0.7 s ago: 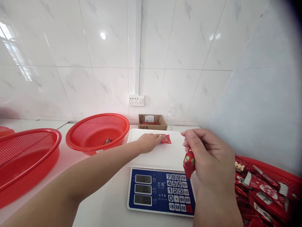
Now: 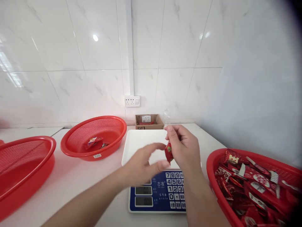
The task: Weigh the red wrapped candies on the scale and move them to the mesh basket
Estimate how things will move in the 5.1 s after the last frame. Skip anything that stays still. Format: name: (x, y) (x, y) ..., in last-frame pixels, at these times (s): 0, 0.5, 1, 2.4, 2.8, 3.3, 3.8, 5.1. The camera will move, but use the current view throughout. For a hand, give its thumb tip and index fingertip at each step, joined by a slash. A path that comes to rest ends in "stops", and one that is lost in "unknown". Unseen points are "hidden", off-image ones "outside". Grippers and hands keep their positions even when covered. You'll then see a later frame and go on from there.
red candy packet with flower print: (169, 153) (157, 137) (148, 135) (155, 135) (157, 135) (150, 137) (155, 132) (156, 141)
left hand: (164, 154)/(163, 147) (151, 126)/(155, 128) (141, 123)/(146, 135) (154, 138)/(156, 136) (155, 139)/(154, 133) (151, 131)/(152, 133) (145, 128)/(152, 137) (146, 133)/(146, 151)
right hand: (167, 125)/(163, 132) (159, 127)/(162, 143) (149, 132)/(145, 136) (157, 133)/(156, 135) (153, 137)/(156, 129) (155, 132)/(150, 130) (160, 128)/(161, 137) (164, 129)/(167, 144)

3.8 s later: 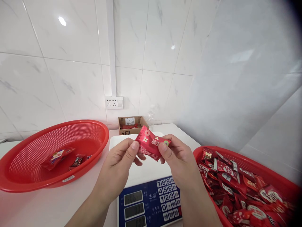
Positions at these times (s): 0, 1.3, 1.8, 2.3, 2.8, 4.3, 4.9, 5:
red candy packet with flower print: (151, 144) (155, 158) (155, 158) (155, 158) (149, 152) (151, 154) stops
left hand: (138, 139)/(147, 150) (143, 149)/(143, 173) (142, 150)/(141, 173) (142, 150)/(143, 172) (138, 147)/(140, 167) (138, 145)/(143, 166) (141, 146)/(143, 167) (141, 147)/(144, 166)
right hand: (158, 140)/(156, 148) (163, 141)/(165, 157) (164, 141)/(165, 155) (164, 142)/(165, 156) (170, 141)/(156, 154) (164, 154)/(149, 163) (163, 152)/(151, 164) (163, 152)/(152, 163)

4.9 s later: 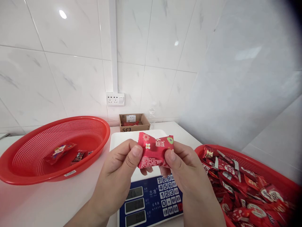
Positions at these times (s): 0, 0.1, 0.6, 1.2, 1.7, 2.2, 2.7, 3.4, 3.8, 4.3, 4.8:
red candy packet with flower print: (156, 151) (156, 151) (156, 151) (156, 150) (157, 140) (147, 137) (147, 139) (149, 135) (151, 143) (146, 144) (148, 149)
left hand: (143, 142)/(145, 164) (143, 143)/(145, 163) (142, 143)/(146, 162) (142, 141)/(144, 159) (142, 137)/(139, 126) (139, 140)/(140, 130) (141, 140)/(141, 134) (145, 139)/(143, 130) (136, 134)/(139, 145) (136, 134)/(140, 146) (153, 146)/(153, 146)
right hand: (165, 149)/(152, 161) (166, 149)/(153, 160) (165, 149)/(154, 160) (163, 148)/(153, 154) (156, 146)/(157, 139) (163, 147)/(165, 137) (161, 152)/(157, 143) (151, 142)/(150, 146) (156, 146)/(160, 155) (156, 147)/(156, 155) (150, 151)/(145, 161)

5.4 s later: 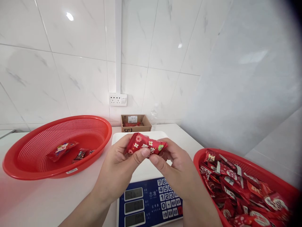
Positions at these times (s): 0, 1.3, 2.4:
red candy packet with flower print: (147, 146) (153, 148) (157, 154)
left hand: (151, 145)/(151, 142) (153, 155)/(149, 133) (156, 166)/(153, 137)
right hand: (148, 151)/(148, 153) (160, 153)/(162, 131) (164, 158)/(167, 134)

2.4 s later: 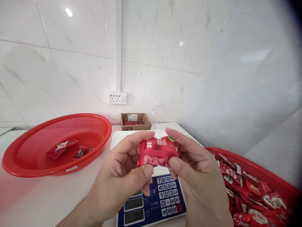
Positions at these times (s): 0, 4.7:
red candy packet with flower print: (158, 152) (143, 142)
left hand: (156, 164)/(154, 135) outside
right hand: (164, 156)/(168, 132) (230, 196)/(229, 192)

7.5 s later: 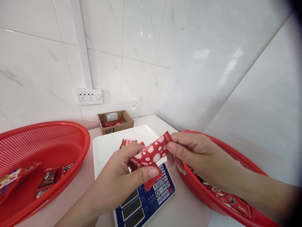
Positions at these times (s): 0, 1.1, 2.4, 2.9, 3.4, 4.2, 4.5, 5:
long red candy with white circle pattern: (152, 153) (156, 151) (157, 153) (151, 155) (147, 154) (151, 163) (149, 159) (149, 157)
red candy with white oval label: (151, 180) (146, 170) (139, 160) (138, 167) (136, 173) (131, 149) (127, 144) (126, 145)
left hand: (159, 162)/(153, 166) (149, 151)/(154, 156) (146, 151)/(147, 159) (135, 141)/(130, 162) (135, 139)/(128, 163) (143, 150)/(147, 139) (143, 149)/(143, 134) (141, 145)/(142, 134)
right hand: (160, 144)/(171, 162) (161, 153)/(156, 140) (162, 152)/(171, 169) (159, 149)/(175, 169) (153, 149)/(166, 164) (178, 179)/(156, 177) (178, 164)/(160, 166) (181, 166)/(161, 166)

